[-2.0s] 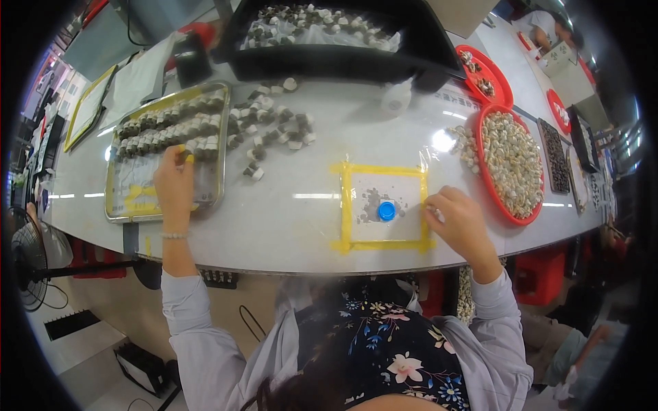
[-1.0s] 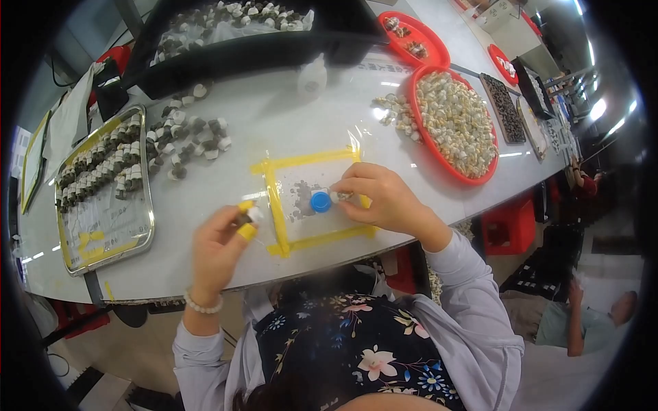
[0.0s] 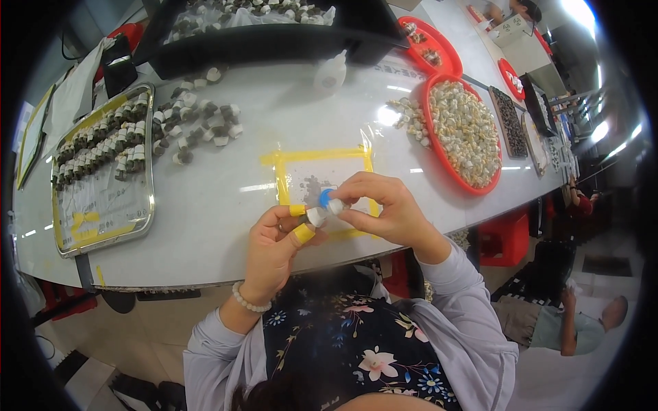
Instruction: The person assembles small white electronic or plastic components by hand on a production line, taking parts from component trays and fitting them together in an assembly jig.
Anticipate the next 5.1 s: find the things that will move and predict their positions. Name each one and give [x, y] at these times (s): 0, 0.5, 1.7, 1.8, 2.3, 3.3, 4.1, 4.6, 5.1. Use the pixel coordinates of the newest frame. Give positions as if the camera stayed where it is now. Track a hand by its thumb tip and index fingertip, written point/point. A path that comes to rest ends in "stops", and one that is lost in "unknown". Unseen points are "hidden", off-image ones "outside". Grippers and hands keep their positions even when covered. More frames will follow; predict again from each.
dark and white figurine body: [313, 218] [315, 224] [105, 177] [106, 176] [114, 174] stops
small white figurine head: [335, 207] [325, 220] hidden hidden [112, 167] stops
dark and white figurine body: [182, 156] [182, 156] [182, 156] [182, 156] [207, 185] [293, 232] [304, 231] [306, 232] [313, 236]
small white figurine head: hidden hidden [370, 182] [372, 183] [366, 187] [339, 193] [341, 199] [319, 225] [331, 234]
left hand: [307, 227]/[307, 208] [312, 233]/[309, 216] [113, 183]/[103, 170] [136, 181]/[122, 161] [207, 196]/[204, 172] [285, 234]/[292, 205] [293, 230]/[303, 216] [297, 231]/[308, 227] [305, 233]/[313, 231]
right hand: [345, 215]/[334, 195] [339, 227]/[327, 209] [379, 181]/[378, 166] [378, 192]/[373, 177] [369, 194]/[366, 178] [347, 202]/[339, 184] [348, 210]/[339, 188] [332, 236]/[319, 216] [341, 232]/[328, 217]

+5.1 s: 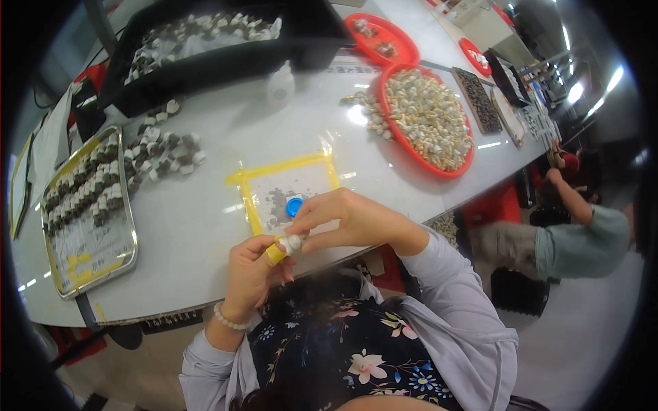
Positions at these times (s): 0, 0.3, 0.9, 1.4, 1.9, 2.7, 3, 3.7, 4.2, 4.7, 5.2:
dark and white figurine body: [284, 247] [130, 226] [86, 225] [92, 222] [92, 222] [92, 222] [92, 222] [92, 222] [92, 222] [92, 222] hidden
small white figurine head: [294, 242] [134, 214] [107, 215] [89, 215] [89, 215] [89, 215] [89, 215] [89, 215] [89, 215] [89, 215] hidden
dark and white figurine body: hidden hidden hidden hidden [206, 216] [246, 247] [254, 252] [273, 238] [280, 240] [290, 243] [106, 230]
small white figurine head: hidden hidden [331, 197] [316, 202] [311, 203] [302, 204] [298, 210] [288, 228] [288, 235] [301, 241] [110, 217]
left hand: [277, 244]/[287, 241] [129, 232]/[126, 221] [91, 228]/[84, 224] [197, 182]/[192, 166] [201, 220]/[204, 199] [236, 243]/[246, 216] [244, 251]/[256, 224] [275, 252]/[267, 229] [282, 252]/[272, 233] [287, 254]/[282, 237] [117, 238]/[102, 225]
right hand: [311, 239]/[296, 226] [370, 114]/[367, 105] [346, 199]/[340, 189] [330, 205]/[323, 190] [310, 212]/[304, 205] [314, 211]/[306, 193] unknown

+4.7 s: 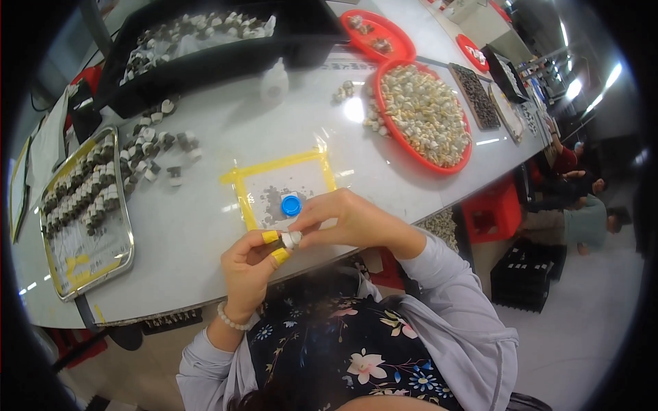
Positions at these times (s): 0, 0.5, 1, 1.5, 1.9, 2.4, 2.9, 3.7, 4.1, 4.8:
dark and white figurine body: [285, 240] [103, 231] [80, 230] [83, 227] [83, 227] [83, 227] [83, 227] [83, 227] [83, 227] hidden
small white figurine head: [295, 238] [107, 217] [93, 219] [80, 221] [80, 221] [80, 221] [80, 221] [80, 221] [80, 221] hidden
dark and white figurine body: [175, 176] [175, 176] [175, 176] [177, 176] [204, 216] [250, 238] [275, 231] [282, 235] [288, 236] [76, 241]
small white figurine head: hidden hidden [332, 194] [321, 195] [315, 199] [297, 202] [307, 200] [301, 226] [301, 231] [161, 230]
left hand: [283, 252]/[278, 235] [114, 239]/[99, 226] [88, 238]/[78, 225] [183, 185]/[174, 161] [199, 216]/[196, 198] [248, 246]/[247, 225] [272, 243]/[271, 222] [281, 245]/[276, 226] [281, 248]/[276, 230] [80, 241]/[72, 237]
right hand: [309, 233]/[300, 219] [349, 103]/[338, 94] [338, 203]/[336, 187] [329, 204]/[321, 191] [323, 204]/[318, 192] [304, 211]/[300, 201] [307, 208]/[298, 193] [303, 232]/[290, 217] [305, 213]/[297, 202] [338, 147]/[334, 136]

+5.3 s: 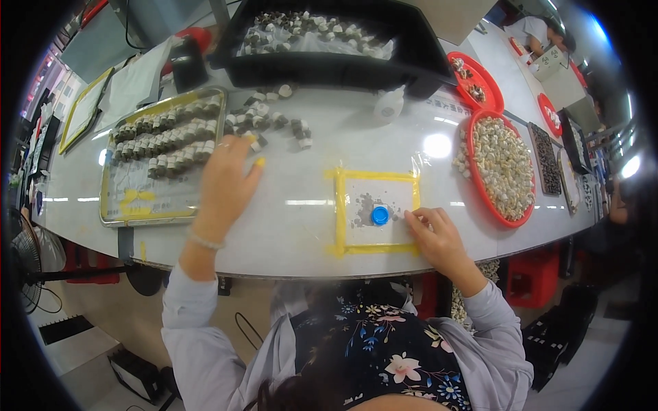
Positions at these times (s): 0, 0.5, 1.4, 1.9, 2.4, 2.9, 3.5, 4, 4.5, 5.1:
dark and white figurine body: [252, 144] [296, 183] [351, 234] [364, 233] [368, 237] [254, 208] [138, 177] [152, 173] stops
small white figurine head: [410, 216] [409, 225] [383, 212] [387, 221] [378, 233] [265, 202] [195, 180] [151, 167] stops
dark and white figurine body: hidden hidden hidden hidden hidden hidden [303, 138] [304, 158] [305, 181] [342, 234]
small white figurine head: hidden hidden hidden hidden hidden hidden [417, 214] [404, 217] [399, 220] [384, 214]
left hand: [253, 163]/[246, 139] [290, 191]/[295, 171] [342, 240]/[344, 221] [357, 241]/[360, 224] [360, 244]/[361, 229] [245, 217]/[241, 199] [141, 182]/[134, 171] [293, 152]/[307, 133] [295, 192]/[308, 173] [340, 248]/[338, 225]
right hand: [416, 232]/[411, 214] [413, 232]/[412, 219] [390, 223]/[383, 210] [391, 230]/[387, 211] [384, 243]/[376, 226] [450, 175]/[447, 167] [423, 219]/[424, 211] [419, 223]/[415, 210] [406, 233]/[400, 216] [391, 223]/[386, 209]

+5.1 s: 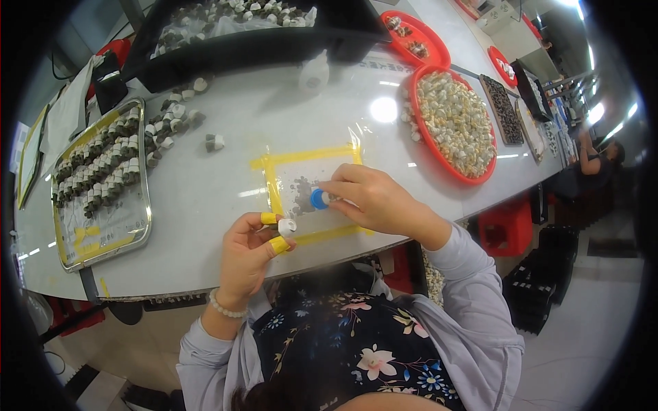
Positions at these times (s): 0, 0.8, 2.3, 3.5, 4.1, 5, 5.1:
dark and white figurine body: [284, 227] [295, 219] [311, 228] [81, 213] hidden hidden hidden
small white figurine head: [326, 196] [328, 192] [322, 224] hidden hidden hidden hidden
handful of small white and tan parts: hidden hidden hidden [453, 101] [460, 99] [384, 145] [391, 149]
left hand: [284, 243]/[277, 219] [296, 235]/[289, 211] [310, 240]/[309, 222] [84, 217]/[77, 210] [165, 374]/[173, 345] [260, 301]/[272, 291] [212, 187]/[210, 160]
right hand: [336, 205]/[327, 190] [337, 203]/[327, 188] [334, 228]/[320, 210] [446, 98]/[456, 93] [456, 97]/[461, 94] [392, 151]/[394, 131] [396, 148]/[396, 129]

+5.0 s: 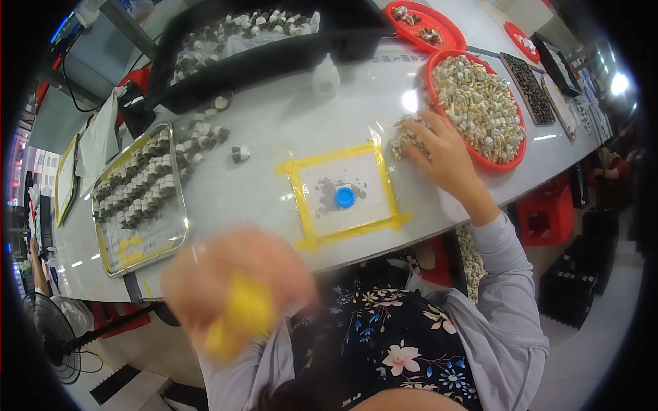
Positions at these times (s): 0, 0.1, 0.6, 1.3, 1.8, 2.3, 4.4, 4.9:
dark and white figurine body: [241, 154] [241, 154] [250, 161] [256, 160] [256, 164] [257, 164] [273, 183] [310, 210]
white plastic glue bottle: [326, 78] [326, 78] [331, 75] [404, 187] [383, 193] [382, 192] [319, 76] [319, 76]
left hand: [260, 283]/[266, 274] [238, 192]/[234, 169] [250, 172]/[249, 155] [255, 171]/[256, 154] [256, 173]/[254, 157] [257, 174]/[254, 155] [267, 187]/[271, 167] [297, 212]/[302, 197]
right hand: [415, 145]/[414, 124] [417, 141]/[415, 122] [327, 90]/[335, 62] [400, 204]/[399, 182] [389, 207]/[395, 187] [390, 206]/[398, 184] [585, 319]/[596, 295] [452, 170]/[452, 155]

